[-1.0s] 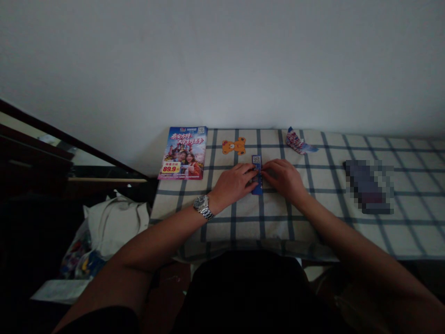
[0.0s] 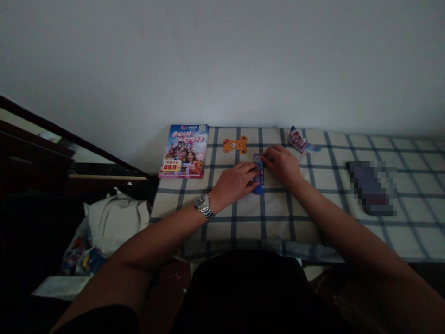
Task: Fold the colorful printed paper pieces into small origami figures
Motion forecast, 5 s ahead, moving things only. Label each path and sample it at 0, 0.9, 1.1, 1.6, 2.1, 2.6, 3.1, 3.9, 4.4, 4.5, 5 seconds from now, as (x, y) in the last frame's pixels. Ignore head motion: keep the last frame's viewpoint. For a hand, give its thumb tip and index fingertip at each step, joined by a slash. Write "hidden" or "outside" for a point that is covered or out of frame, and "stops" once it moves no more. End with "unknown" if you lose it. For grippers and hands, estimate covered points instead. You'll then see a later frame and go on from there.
right hand: (263, 157)/(263, 159) (262, 158)/(262, 158) (263, 160)/(262, 159) (263, 158)/(262, 156) (265, 154)/(264, 154) (263, 161)/(262, 160) (263, 176)/(260, 166) (263, 192)/(259, 169) (268, 171)/(260, 163) stops

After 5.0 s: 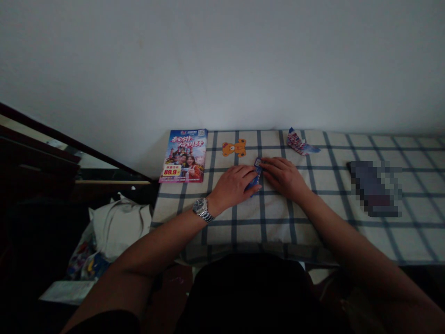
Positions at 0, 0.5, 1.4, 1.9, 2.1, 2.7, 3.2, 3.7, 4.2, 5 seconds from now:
folded blue printed paper: (255, 175) (252, 167) (255, 170) (255, 167) (256, 166) (257, 165) (257, 167) (257, 169) (256, 169) (254, 172)
left hand: (259, 186)/(259, 175) (251, 178)/(253, 169) (253, 179)/(255, 172) (249, 174)/(251, 170) (248, 173)/(249, 170) (249, 172)/(251, 170) (252, 177)/(255, 170) (246, 170)/(249, 170) (249, 173)/(251, 172) (246, 170)/(245, 174)
right hand: (265, 174)/(258, 166) (265, 176)/(258, 170) (264, 173)/(262, 171) (266, 172)/(265, 163) (262, 180)/(256, 169) (257, 181)/(251, 172) (262, 178)/(254, 175) stops

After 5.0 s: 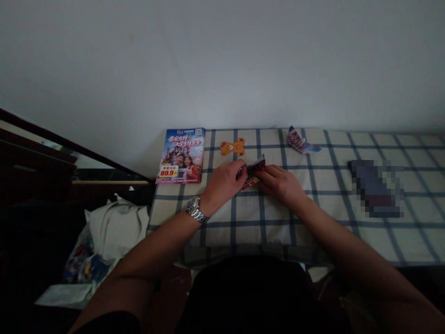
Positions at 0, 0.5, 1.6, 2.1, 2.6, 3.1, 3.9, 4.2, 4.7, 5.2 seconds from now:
folded blue printed paper: (253, 173) (253, 174) (254, 173) (255, 174) (255, 174) (256, 172) (256, 177) (256, 183) (258, 181) (262, 181)
left hand: (245, 170)/(244, 174) (246, 172)/(244, 176) (247, 172)/(251, 168) (248, 172)/(252, 166) (245, 172)/(253, 163) (245, 172)/(253, 164) (247, 165)/(248, 167) (250, 168)/(246, 175) stops
right hand: (259, 181)/(253, 176) (260, 181)/(253, 177) (263, 175)/(265, 162) (265, 175)/(259, 165) (267, 171)/(261, 163) (268, 169)/(262, 165) (270, 173)/(262, 171) (269, 179)/(260, 177) (269, 174)/(261, 168) (272, 169)/(266, 165)

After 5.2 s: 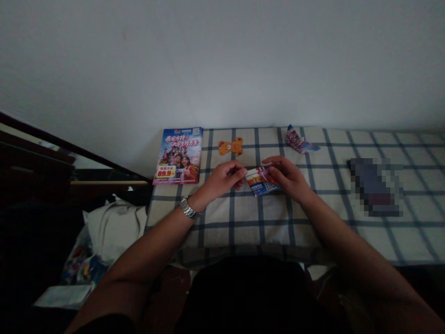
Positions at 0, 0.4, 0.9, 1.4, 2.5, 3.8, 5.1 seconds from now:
folded blue printed paper: (260, 181) (261, 181) (263, 181) (262, 182) (253, 167) (251, 179) (253, 175)
left hand: (248, 172)/(244, 177) (249, 175)/(243, 180) (247, 173)/(244, 180) (244, 179)/(242, 183) (243, 166)/(241, 166) (249, 180)/(250, 169) (246, 173)/(247, 170)
right hand: (270, 169)/(264, 164) (269, 169)/(264, 165) (270, 168)/(265, 165) (269, 169)/(264, 165) (269, 166)/(266, 161) (258, 174)/(257, 170) (254, 176)/(252, 166)

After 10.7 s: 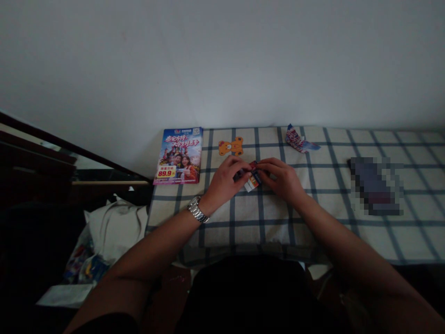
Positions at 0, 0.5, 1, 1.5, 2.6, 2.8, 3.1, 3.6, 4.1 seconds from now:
left hand: (249, 174)/(252, 170) (251, 175)/(252, 173) (251, 173)/(250, 171) (250, 173)/(248, 175) (250, 182)/(256, 165) (249, 180)/(255, 166) (251, 179)/(256, 168) (251, 175)/(258, 164) (245, 170)/(244, 161)
right hand: (259, 172)/(253, 169) (259, 172)/(258, 166) (258, 174)/(257, 172) (257, 177)/(257, 175) (260, 176)/(258, 161) (260, 180)/(257, 163) (263, 175)/(258, 168) (261, 175)/(258, 171) (263, 175)/(261, 160)

